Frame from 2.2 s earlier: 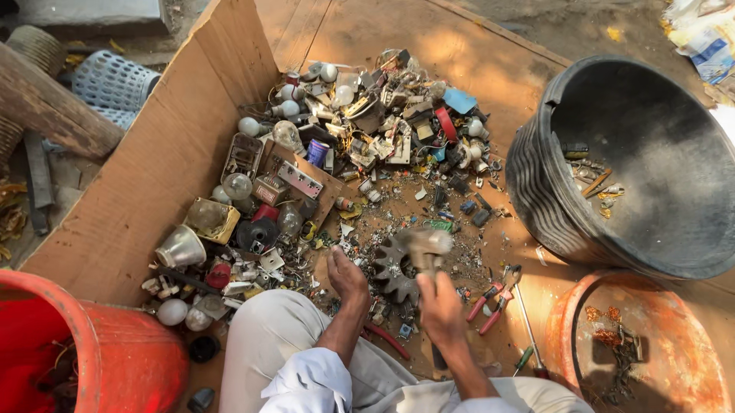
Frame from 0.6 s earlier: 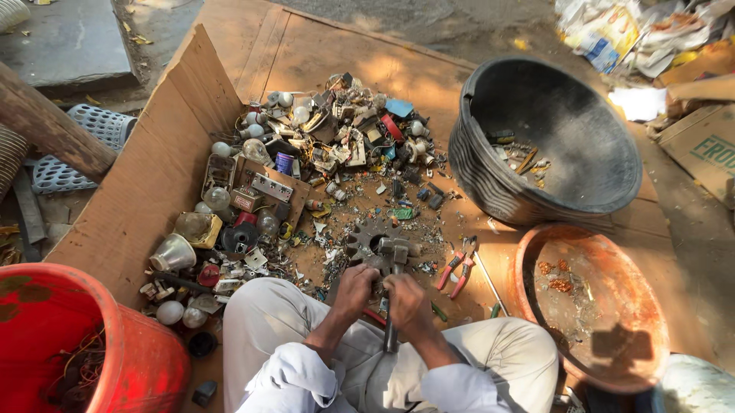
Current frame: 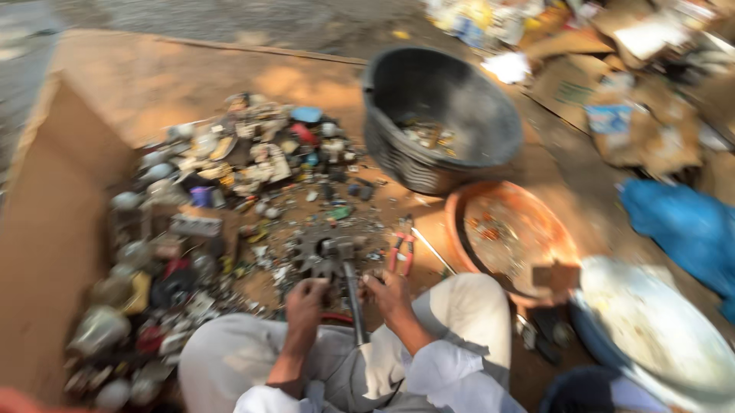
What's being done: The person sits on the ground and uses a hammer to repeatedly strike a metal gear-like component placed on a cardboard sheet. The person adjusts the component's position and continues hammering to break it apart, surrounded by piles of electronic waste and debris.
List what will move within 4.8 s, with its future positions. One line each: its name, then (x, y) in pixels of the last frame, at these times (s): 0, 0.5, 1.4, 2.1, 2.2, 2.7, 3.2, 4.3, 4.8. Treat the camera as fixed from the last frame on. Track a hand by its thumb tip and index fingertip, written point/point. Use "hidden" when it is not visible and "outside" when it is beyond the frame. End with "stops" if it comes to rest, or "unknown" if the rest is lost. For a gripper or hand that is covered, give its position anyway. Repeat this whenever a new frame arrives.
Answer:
metal hammer with dark handle: (350, 285) (350, 285) (361, 278) (406, 273) (397, 279) (377, 287) (370, 290) (366, 254) (355, 266)
small green circuit board piece: (339, 212) (339, 212) (339, 212) (339, 212) (339, 212) hidden hidden (305, 259) (308, 264)
left hand: (323, 280)/(327, 284) (305, 289)/(307, 296) (278, 254)/(277, 260) (321, 272)/(286, 260) (297, 260)/(261, 255) (352, 213)/(347, 213) (300, 250)/(303, 242) (296, 273)/(298, 277) (300, 275)/(301, 278)
right hand: (369, 275)/(365, 277) (433, 266)/(437, 261) (352, 285)/(361, 278) (396, 274)/(397, 274) (385, 280)/(385, 281) (367, 288)/(369, 296) (361, 288)/(360, 295) (354, 261)/(359, 258) (347, 275)/(355, 270)

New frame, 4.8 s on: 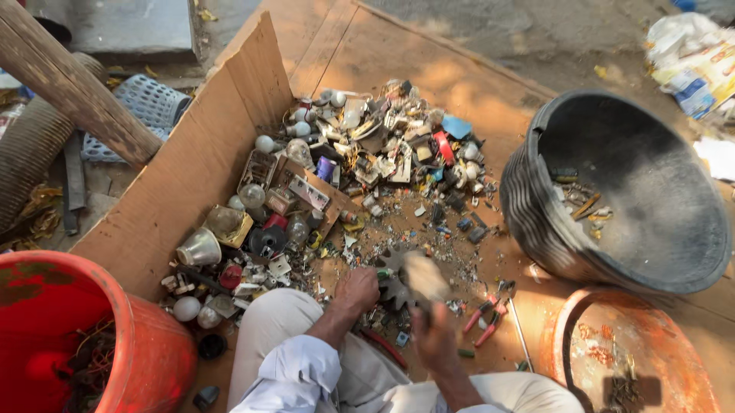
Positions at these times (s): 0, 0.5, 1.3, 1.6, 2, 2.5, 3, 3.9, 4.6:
metal hammer with dark handle: (427, 304) (411, 292) (408, 290) (429, 293) (436, 297) (434, 296) (422, 293) (432, 311) (427, 317)
small green circuit board piece: (382, 274) (380, 271) (381, 268) (388, 269) (386, 271) (386, 270) (386, 268) (396, 309) (599, 204)
left hand: (370, 282)/(370, 284) (371, 277)/(367, 279) (370, 281)/(367, 283) (377, 276)/(374, 273) (375, 280)/(371, 274) (373, 278)/(372, 276) (374, 279)/(374, 278) (385, 309)/(395, 301) (395, 270)/(399, 265)
right hand: (416, 308)/(425, 306) (410, 301)/(422, 305) (405, 297)/(416, 299) (416, 298)/(427, 298) (422, 301)/(435, 302) (425, 302)/(433, 301) (416, 305)/(425, 298) (401, 317)/(405, 299) (436, 301)/(441, 295)

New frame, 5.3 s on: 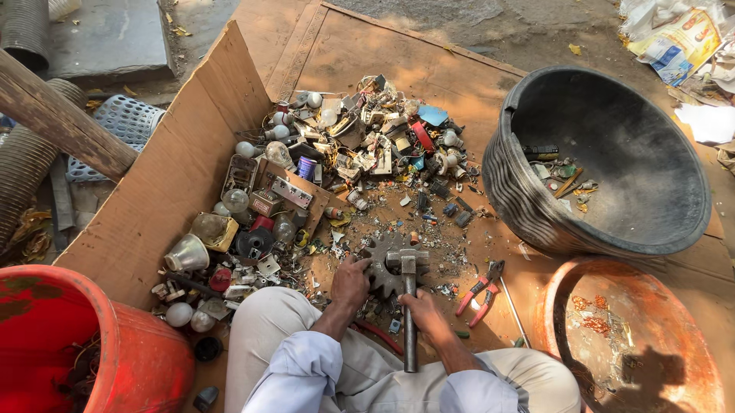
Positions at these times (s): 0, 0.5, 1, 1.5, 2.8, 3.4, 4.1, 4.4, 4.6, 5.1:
metal hammer with dark handle: (409, 298) (397, 286) (399, 283) (394, 284) (415, 297) (413, 290) stops
left hand: (367, 271)/(371, 259) (366, 270)/(366, 262) (367, 270)/(365, 262) (366, 269)/(364, 259) (362, 257)/(364, 255) (376, 288)/(385, 291) (381, 285)/(387, 300) (394, 304)/(400, 316) (379, 282)/(388, 295) (375, 280)/(384, 284)
right hand: (401, 298)/(404, 302) (392, 296)/(402, 275) (393, 295)/(401, 276) (390, 299)/(399, 273) (407, 293)/(419, 287) (385, 298)/(384, 292) (388, 297)/(387, 294) (412, 282)/(408, 280) (405, 295)/(403, 284) (409, 290)/(408, 288)

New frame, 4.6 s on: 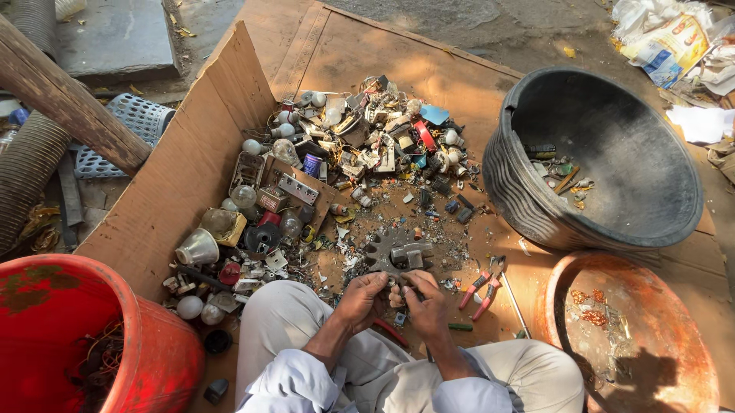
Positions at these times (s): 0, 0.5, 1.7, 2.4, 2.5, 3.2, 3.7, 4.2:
metal hammer with dark handle: (418, 281) (418, 281) (418, 281) (418, 281) (418, 281) (422, 282) (410, 260) (421, 261)
small black electrical part: hidden hidden (444, 218) (431, 225) (411, 240) (378, 249) (378, 242) hidden
left hand: (384, 272)/(393, 284) (380, 270)/(388, 275) (370, 248)/(372, 249) (382, 246)/(380, 236) (398, 251)/(396, 235) (371, 257)/(370, 253) (368, 260)/(370, 256) (369, 257)/(365, 257)
right hand: (409, 284)/(407, 273) (413, 279)/(413, 278) (436, 218)/(439, 216) (440, 229)/(434, 219) (431, 247)/(424, 235) (417, 272)/(417, 280) (402, 273)/(419, 254) (411, 274)/(419, 270)

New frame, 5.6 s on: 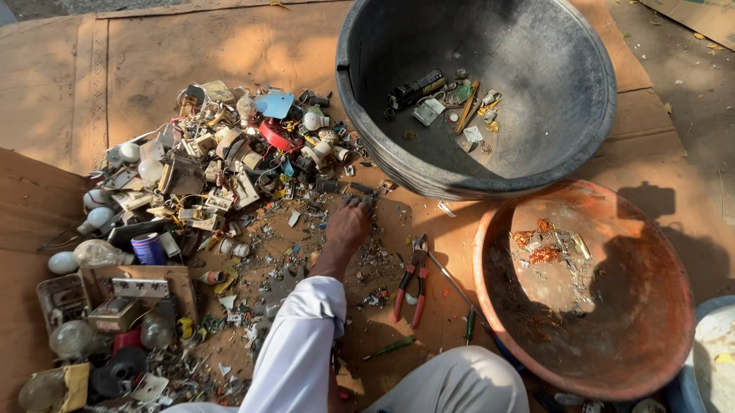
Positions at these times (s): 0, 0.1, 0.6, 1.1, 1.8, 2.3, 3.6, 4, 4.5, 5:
metal hammer with dark handle: hidden hidden (295, 330) (292, 403) outside outside outside stops
dark grey rectangular electronic module: (366, 203) (370, 202) (324, 242) (251, 354) (253, 327) (253, 329) (287, 353) (274, 354) (274, 350) (284, 356)
left hand: (362, 212)/(362, 208) (367, 214)/(366, 207) (308, 242)/(320, 233) (232, 369)/(237, 349) (258, 346)/(244, 330) (258, 349)/(240, 327) (276, 343)/(293, 327) (259, 353)/(271, 319) (267, 355)/(280, 323) (285, 348)/(295, 325)
right hand: (291, 359)/(300, 352) (296, 353)/(306, 346) (285, 353)/(301, 345) (294, 365)/(301, 362) (284, 392)/(303, 362) (293, 365)/(312, 335) (286, 377)/(287, 359) (279, 388)/(274, 375) (278, 380)/(268, 364) (284, 379)/(277, 371)

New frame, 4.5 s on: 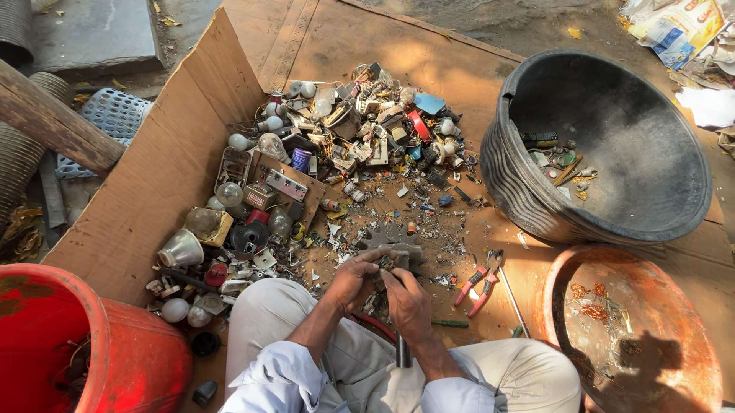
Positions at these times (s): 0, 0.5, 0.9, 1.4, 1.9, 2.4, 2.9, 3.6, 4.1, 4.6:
dark grey rectangular electronic module: (385, 266) (383, 277) (382, 280) (376, 279) (341, 252) (310, 252) (358, 284) (380, 297) (381, 297) (245, 234)
left hand: (376, 268)/(392, 252) (382, 274)/(393, 263) (381, 273)/(387, 264) (365, 259)/(374, 247) (338, 262)/(346, 243) (314, 259)/(310, 241) (351, 281)/(358, 274) (379, 293)/(380, 287) (378, 291)/(378, 287) (299, 251)/(281, 240)
right hand: (388, 285)/(385, 270) (385, 289)/(385, 280) (385, 287)/(389, 284) (400, 276)/(401, 266) (383, 276)/(381, 271) (376, 291)/(371, 284) (378, 295)/(375, 294) (390, 294)/(390, 288) (391, 297)/(392, 290) (423, 271)/(416, 266)

